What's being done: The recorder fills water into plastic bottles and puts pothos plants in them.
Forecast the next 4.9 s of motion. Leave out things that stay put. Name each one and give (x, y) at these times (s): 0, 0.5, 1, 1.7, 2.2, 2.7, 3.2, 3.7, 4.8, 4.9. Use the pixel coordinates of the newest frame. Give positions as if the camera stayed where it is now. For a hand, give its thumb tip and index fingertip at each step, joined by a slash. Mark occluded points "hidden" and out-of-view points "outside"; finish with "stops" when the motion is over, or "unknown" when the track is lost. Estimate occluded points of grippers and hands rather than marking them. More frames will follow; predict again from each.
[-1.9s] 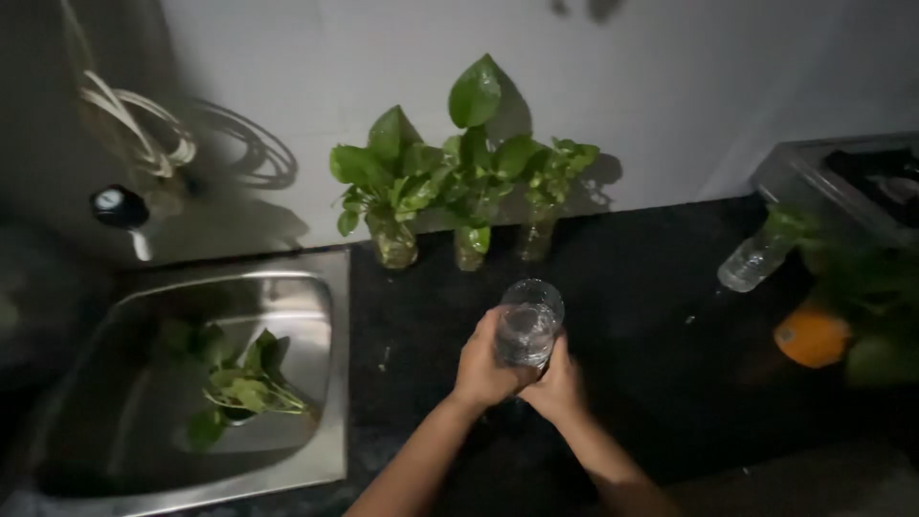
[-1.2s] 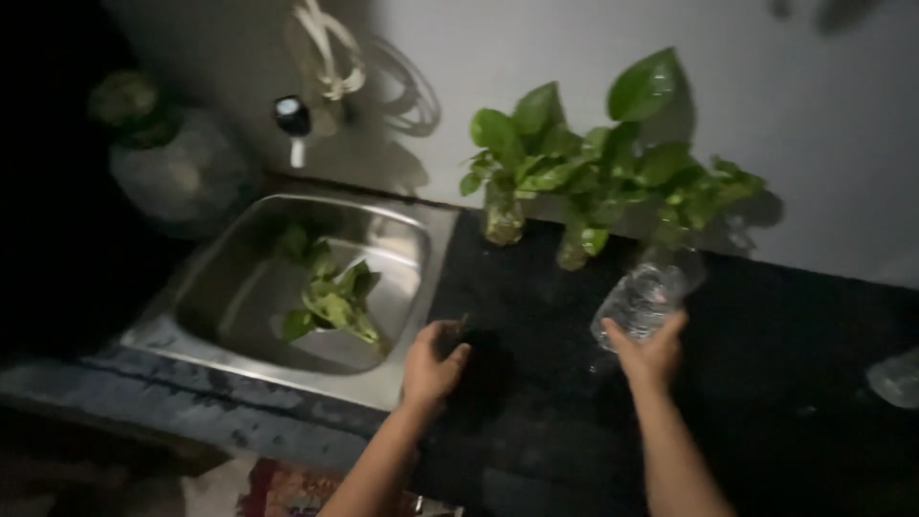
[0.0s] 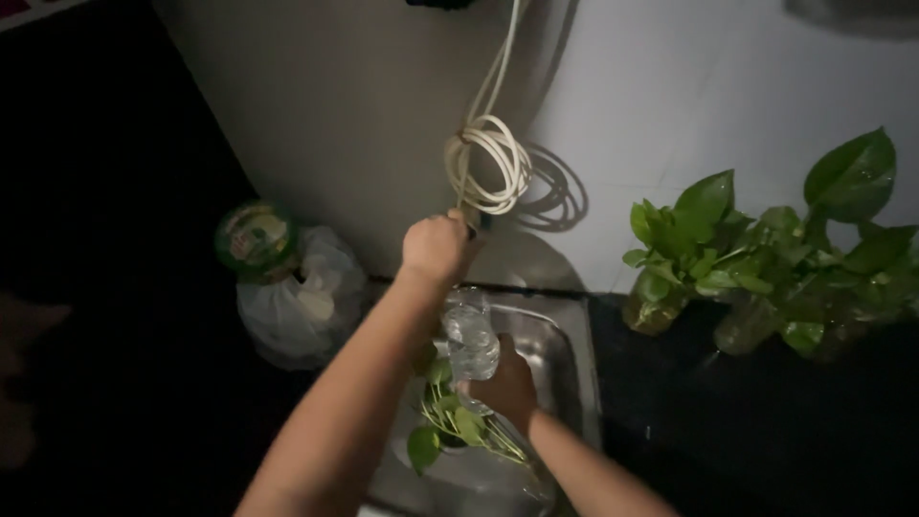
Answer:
clear plastic bottle: (470, 336) (471, 337) (473, 343) (476, 334) (664, 383) (889, 465) outside (868, 452) stops
bunch of rooted pothos stems: (459, 416) (459, 416) (459, 416) (459, 416) (459, 416) (454, 404) (493, 383) (469, 358) (403, 304) (396, 303)
black tap knob: (468, 225) hidden hidden (470, 234) (453, 231) (453, 231) (453, 231) (453, 231) (459, 236) (458, 245)
left hand: (485, 238)/(457, 225) (465, 247)/(464, 235) (466, 249)/(464, 240) (460, 248)/(463, 221) (454, 391)/(446, 400) (479, 404)/(485, 413) (506, 410)/(508, 420) (484, 374)/(488, 362) (455, 304)/(457, 303) (451, 304)/(458, 301)
right hand: (461, 384)/(487, 342) (439, 367)/(491, 325) (443, 373)/(498, 327) (456, 376)/(487, 340) (627, 423)/(672, 366) (834, 484)/outside (896, 472)/outside (624, 412)/(618, 403) (476, 264)/(469, 241) (466, 292)/(464, 289)

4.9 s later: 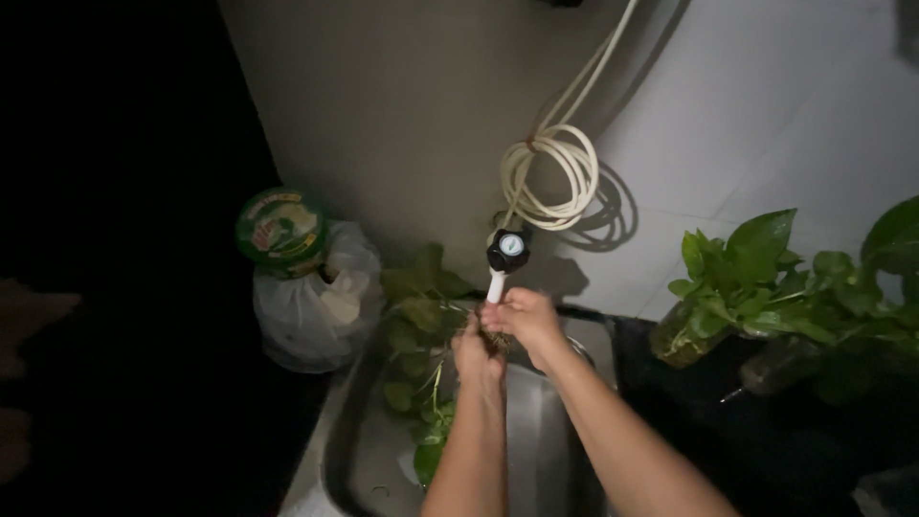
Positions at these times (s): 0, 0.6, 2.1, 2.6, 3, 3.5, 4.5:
bunch of rooted pothos stems: (434, 316) (435, 314) (491, 389) (530, 412) (512, 425) (480, 406) (492, 464)
left hand: (472, 314)/(480, 311) (471, 314)/(483, 301) (506, 412)/(496, 377) (516, 439)/(515, 412) (488, 486)/(495, 451) (475, 469)/(478, 441) outside
right hand: (499, 306)/(496, 302) (488, 332)/(492, 325) (516, 353)/(490, 365) (516, 397)/(494, 415) (482, 357)/(460, 355) (483, 329)/(458, 343) (482, 355)/(462, 366)

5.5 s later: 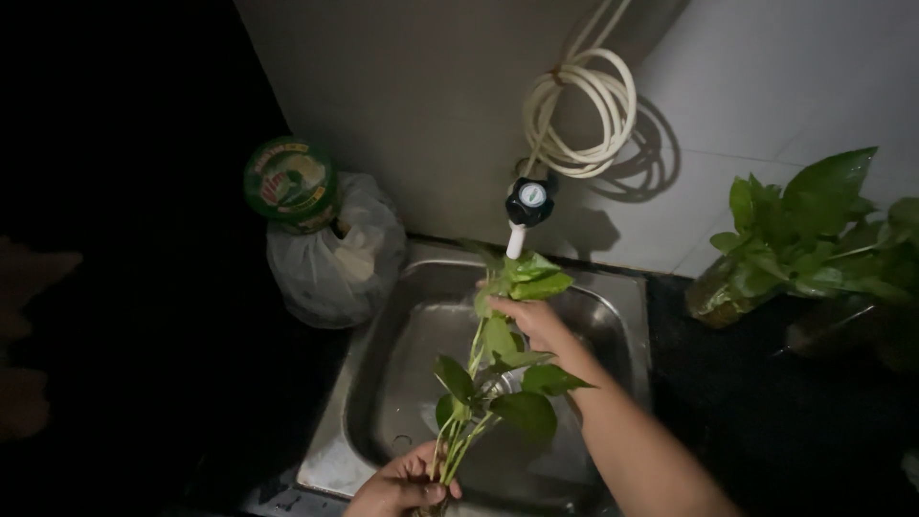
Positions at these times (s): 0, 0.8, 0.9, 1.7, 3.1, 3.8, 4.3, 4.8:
bunch of rooted pothos stems: (495, 373) (462, 328) (465, 330) (629, 326) (816, 501) (883, 509) outside outside
black tap knob: (530, 198) (530, 198) (534, 194) (574, 185) stops
left hand: (438, 493)/(457, 459) (441, 387)/(453, 384) (444, 383)/(461, 374) (598, 419)/(621, 372) outside outside outside/(786, 495) outside
right hand: (490, 300)/(482, 285) (557, 200)/(572, 170) (538, 214)/(532, 165) (574, 414)/(559, 432) (831, 428)/(806, 414) (912, 450)/(885, 431) outside outside

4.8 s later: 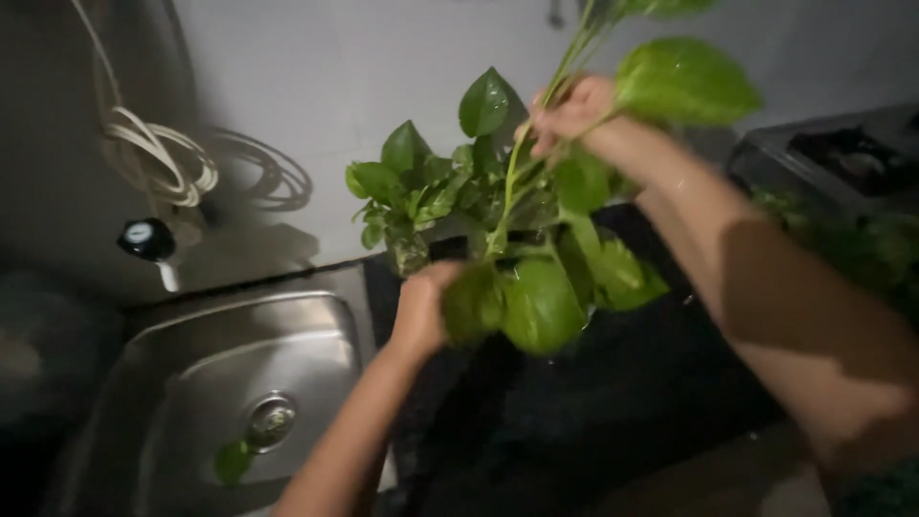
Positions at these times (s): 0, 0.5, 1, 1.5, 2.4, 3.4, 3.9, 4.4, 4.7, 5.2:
clear plastic bottle: (595, 279) (595, 279) (595, 279) (595, 279) (595, 279) (595, 279) (595, 279) (595, 279) (595, 279) (579, 302)
bunch of rooted pothos stems: (553, 230) (639, 101) (614, 170) (604, 187) (581, 209) (572, 223) (569, 218) (551, 221) (539, 222) (548, 222)
left hand: (476, 295)/(475, 267) (603, 183)/(589, 150) (563, 234)/(564, 213) (574, 244)/(567, 217) (557, 275)/(537, 243) (538, 249)/(531, 238) (531, 243)/(528, 236) (526, 241)/(529, 239) (511, 232)/(511, 219) (552, 223)/(556, 203)
right hand: (536, 109)/(534, 122) outside (631, 87)/(628, 95) (612, 128)/(611, 125) (579, 189)/(575, 185) (583, 214)/(579, 206) (579, 216)/(574, 205) (570, 212)/(565, 213) (584, 207)/(574, 199) (580, 306)/(580, 286)

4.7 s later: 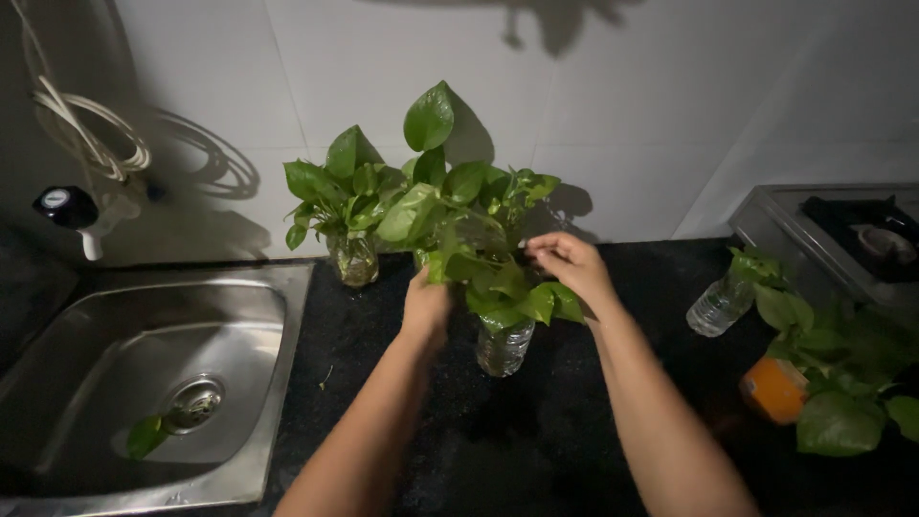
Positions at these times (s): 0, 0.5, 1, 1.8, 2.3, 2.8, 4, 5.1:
clear plastic bottle: (504, 340) (506, 360) (503, 369) (516, 358) (514, 354) (514, 357) (443, 348) (396, 344)
bunch of rooted pothos stems: (485, 264) (496, 266) (525, 271) (532, 279) (536, 278) (535, 277) (463, 265) hidden
single-leaf pothos cutting: (146, 435) (146, 435) (146, 435) (146, 435) (146, 435) (146, 435) (146, 435) (213, 483)
black tap knob: (65, 205) (65, 205) (65, 205) (65, 205) (65, 205) (65, 205) (65, 205) (59, 232)
left hand: (454, 270)/(459, 255) (497, 268)/(506, 247) (503, 268)/(519, 247) (524, 269)/(521, 258) (536, 272)/(532, 258) (525, 268)/(530, 255) (214, 407)/(216, 405) (273, 463)/(271, 445)
right hand: (533, 256)/(526, 246) (518, 361)/(526, 337) (509, 369)/(523, 334) (537, 329)/(551, 291) (541, 315)/(550, 298) (508, 368)/(544, 323) (455, 354)/(487, 318) (34, 251)/(81, 210)

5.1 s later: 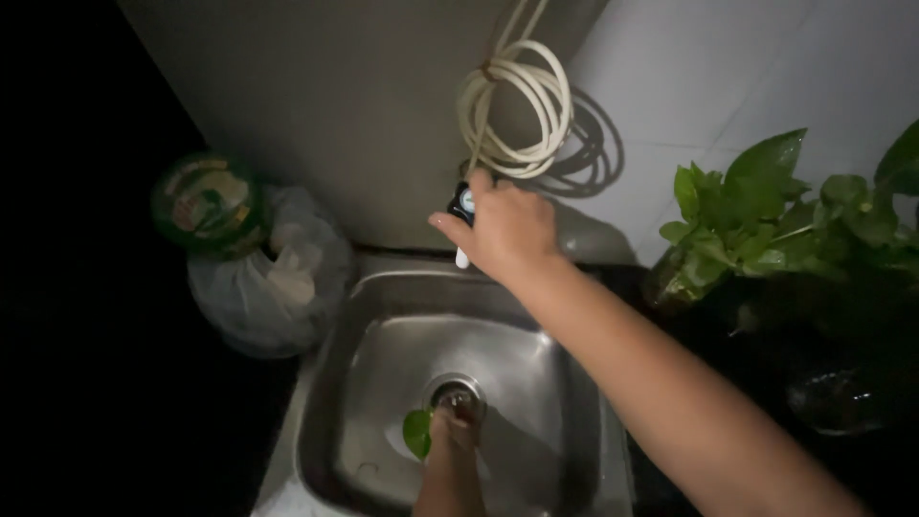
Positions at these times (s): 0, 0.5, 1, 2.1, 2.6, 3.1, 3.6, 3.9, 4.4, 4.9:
single-leaf pothos cutting: (418, 432) (420, 286) (425, 296) (442, 283) (451, 294) (447, 304) (472, 323) (608, 369) outside outside
left hand: (464, 421)/(458, 402) (455, 303)/(463, 301) (452, 295)/(460, 295) (467, 305)/(466, 303) (478, 323)/(472, 325) (473, 323)/(470, 321) (504, 342)/(504, 341) (610, 401)/(604, 387) (875, 505)/(901, 495) outside
right hand: (436, 219)/(476, 175) (458, 239)/(458, 192) (457, 281)/(452, 276) (466, 299)/(466, 288) (454, 302)/(462, 278) (494, 228)/(493, 179) (510, 280)/(509, 248) (624, 379)/(612, 377) outside outside

